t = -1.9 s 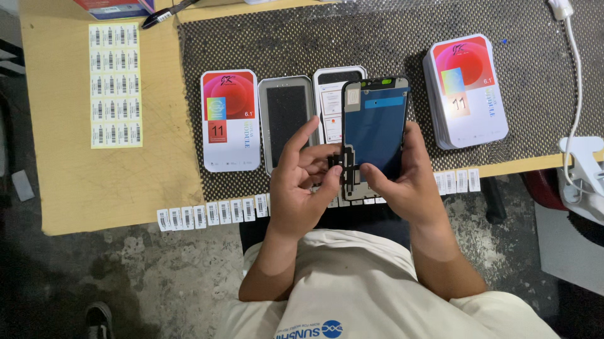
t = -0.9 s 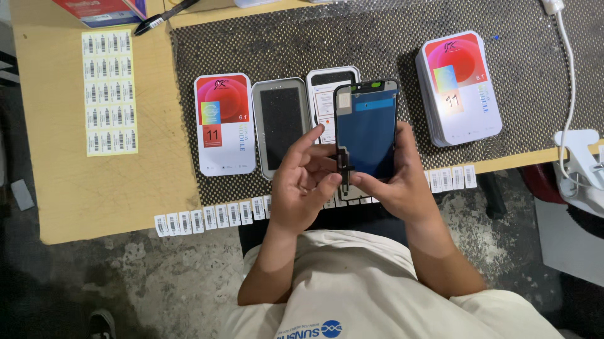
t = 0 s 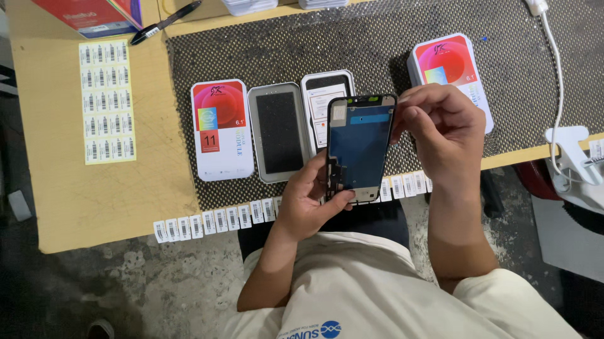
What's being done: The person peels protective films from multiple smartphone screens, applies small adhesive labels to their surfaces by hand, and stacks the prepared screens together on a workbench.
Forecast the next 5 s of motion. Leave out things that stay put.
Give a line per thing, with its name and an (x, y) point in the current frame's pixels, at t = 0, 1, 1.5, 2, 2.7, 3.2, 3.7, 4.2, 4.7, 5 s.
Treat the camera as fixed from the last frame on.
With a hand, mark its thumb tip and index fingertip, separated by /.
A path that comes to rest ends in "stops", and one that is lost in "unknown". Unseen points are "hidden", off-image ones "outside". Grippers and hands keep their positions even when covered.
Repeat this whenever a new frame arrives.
phone screen with blue backing film: (359, 149) (356, 146) (334, 139) (347, 141) (353, 142) (343, 144) (332, 145) (332, 143) (345, 149) (333, 137)
small white barcode label: (464, 173) (464, 173) (464, 173) (464, 173) (464, 171) (374, 172) (328, 151) (330, 140) (344, 142) (332, 129)
left hand: (349, 196)/(339, 153) (347, 190)/(332, 150) (324, 185)/(314, 151) (339, 186)/(335, 159) (345, 187)/(342, 160) (331, 186)/(327, 157) (328, 191)/(325, 168) (336, 191)/(324, 169) (339, 197)/(329, 167) (339, 184)/(284, 128)
right hand: (406, 110)/(407, 107) (387, 106)/(396, 110) (364, 187)/(368, 182) (477, 164)/(479, 183) (466, 172)/(460, 181) (381, 166)/(384, 172) (328, 150)/(345, 142) (342, 137)/(393, 128) (364, 148)/(401, 96) (347, 192)/(343, 165)

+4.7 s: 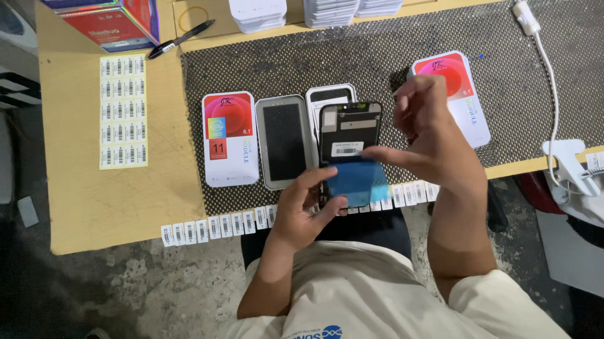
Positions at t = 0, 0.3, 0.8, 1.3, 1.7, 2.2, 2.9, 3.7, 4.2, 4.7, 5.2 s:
phone screen with blue backing film: (348, 155) (336, 144) (345, 151) (346, 131) (360, 146) (332, 130) (336, 124) (335, 125) (335, 127) (335, 127) hidden
red and white foam-lined tin lid: (284, 141) (284, 141) (284, 141) (284, 141) (284, 141) (284, 141) (284, 141) (284, 141) (284, 141) (283, 124) (344, 113)
small white barcode label: (347, 149) (336, 137) (343, 144) hidden hidden hidden hidden hidden hidden hidden hidden
left hand: (342, 201)/(333, 173) (342, 189)/(290, 135) (346, 198)/(307, 145) (374, 188)/(337, 145) (327, 181)/(317, 143) (318, 156)/(308, 134) (328, 146)/(315, 125) (349, 192)/(332, 155) (314, 188)/(314, 156) (301, 171)/(300, 174) (337, 175)/(331, 167)
right hand: (366, 154)/(401, 106) (350, 196)/(346, 171) (369, 176)/(359, 139) (340, 179)/(353, 134) (378, 169)/(372, 139) (365, 166)/(368, 126) (357, 167)/(349, 141) (354, 179)/(351, 145) (353, 183)/(348, 142) (357, 187)/(351, 146) (370, 151)/(375, 113)

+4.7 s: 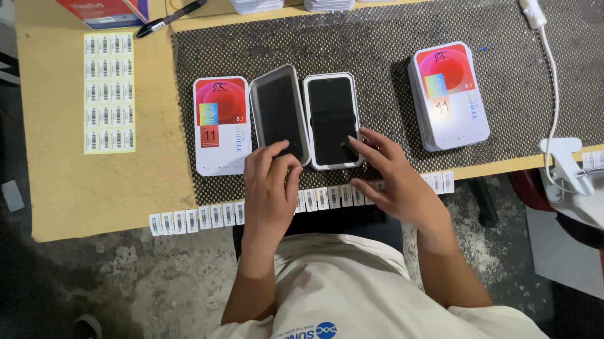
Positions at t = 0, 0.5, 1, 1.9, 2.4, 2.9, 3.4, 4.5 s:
red and white foam-lined tin lid: (280, 117) (343, 107) (332, 117) (335, 121) (343, 116) (383, 124) (452, 92) (458, 89)
red and white foam-lined tin lid: (223, 126) (223, 126) (223, 126) (223, 126) (223, 126) (223, 126) (226, 126) (320, 122)
tin base with white tray: (333, 121) (333, 121) hidden hidden (338, 119) (373, 127) (447, 98) hidden
left hand: (297, 165)/(296, 169) (335, 172)/(329, 163) (328, 168)/(318, 139) (338, 164)/(327, 141) (339, 158)/(331, 128) (394, 200)/(363, 130) (271, 161)/(237, 125) (342, 163)/(315, 118)
right hand: (354, 184)/(350, 142) (369, 147)/(375, 109) (353, 150)/(359, 114) (353, 156)/(357, 122) (353, 154)/(368, 117) (363, 159)/(409, 84) (424, 109)/(473, 59) (341, 164)/(355, 116)

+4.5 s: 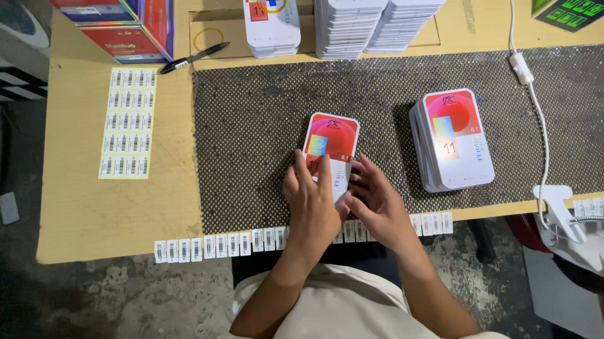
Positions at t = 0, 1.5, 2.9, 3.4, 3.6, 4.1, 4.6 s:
phone screen with blue backing film: hidden (327, 160) (328, 162) (368, 156) (401, 155) (378, 160) (353, 176)
red and white foam-lined tin lid: (328, 160) (275, 163) (277, 169) stops
tin base with white tray: hidden (326, 160) (342, 173) stops
white printed instruction card: hidden (327, 149) (324, 148) (324, 151) (332, 150) (324, 158) (331, 166)
left hand: (347, 200)/(324, 156) (273, 181)/(249, 158) (341, 211)/(324, 171) (340, 209)/(320, 171) (347, 213)/(324, 172) (349, 226)/(326, 177) (338, 229)/(343, 214)
right hand: (347, 201)/(361, 156) (346, 193)/(354, 142) (347, 112)/(349, 116) (398, 123)/(396, 114) (443, 127)/(442, 120) (423, 128)/(416, 112) (386, 135)/(371, 121)

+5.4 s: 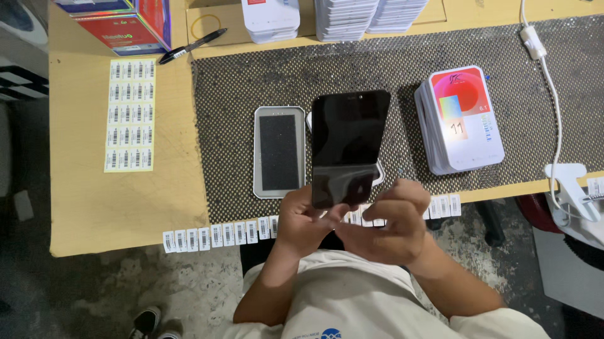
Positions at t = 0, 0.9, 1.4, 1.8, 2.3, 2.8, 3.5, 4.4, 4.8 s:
phone screen with blue backing film: (347, 149) (330, 115) (331, 119) (335, 122) (338, 128) (347, 138) stops
clear protective film: (343, 188) (317, 223) (358, 231) (447, 205) (418, 224) (342, 167) (343, 141) (339, 136) (343, 136)
left hand: (347, 206)/(337, 211) (342, 180)/(343, 182) (338, 179)/(338, 168) (339, 183)/(337, 169) (335, 184)/(332, 170) (342, 194)/(342, 179) (336, 196)/(332, 183) (338, 198)/(335, 179) (342, 196)/(338, 175)
right hand: (337, 206)/(337, 226) (276, 276)/(277, 278) (377, 279)/(388, 283) (465, 197)/(464, 195) (413, 253)/(414, 241) (367, 138)/(376, 133) (351, 215)/(336, 197) (387, 152)/(376, 148) (354, 184)/(349, 176)

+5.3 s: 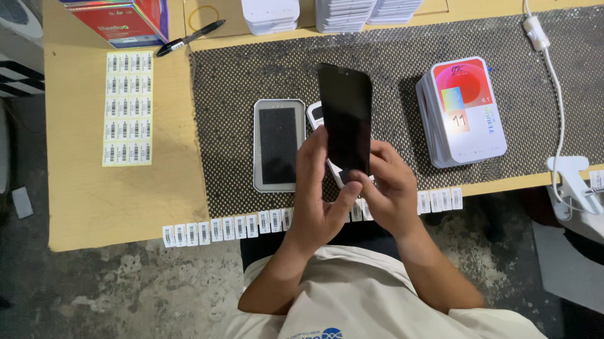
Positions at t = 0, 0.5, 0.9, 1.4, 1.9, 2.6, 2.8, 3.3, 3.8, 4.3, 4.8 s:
phone screen with blue backing film: (346, 122) (339, 142) (349, 149) (364, 155) (365, 155) (365, 141) (360, 141) stops
left hand: (354, 183)/(320, 130) (321, 175)/(325, 141) (337, 183)/(341, 159) (341, 182)/(347, 200) (344, 181)/(346, 203) (324, 178)/(309, 133) (320, 178)/(310, 138) (320, 178)/(314, 139) (332, 178)/(333, 146) (323, 176)/(328, 146) (334, 176)/(322, 145)
right hand: (353, 172)/(352, 152) (364, 174)/(375, 120) (362, 172)/(359, 139) (371, 181)/(372, 148) (370, 177)/(373, 148) (376, 164)/(375, 140) (374, 160)/(373, 134) (374, 157)/(374, 126) (344, 180)/(368, 120) (350, 170)/(369, 124) (353, 168)/(366, 127)

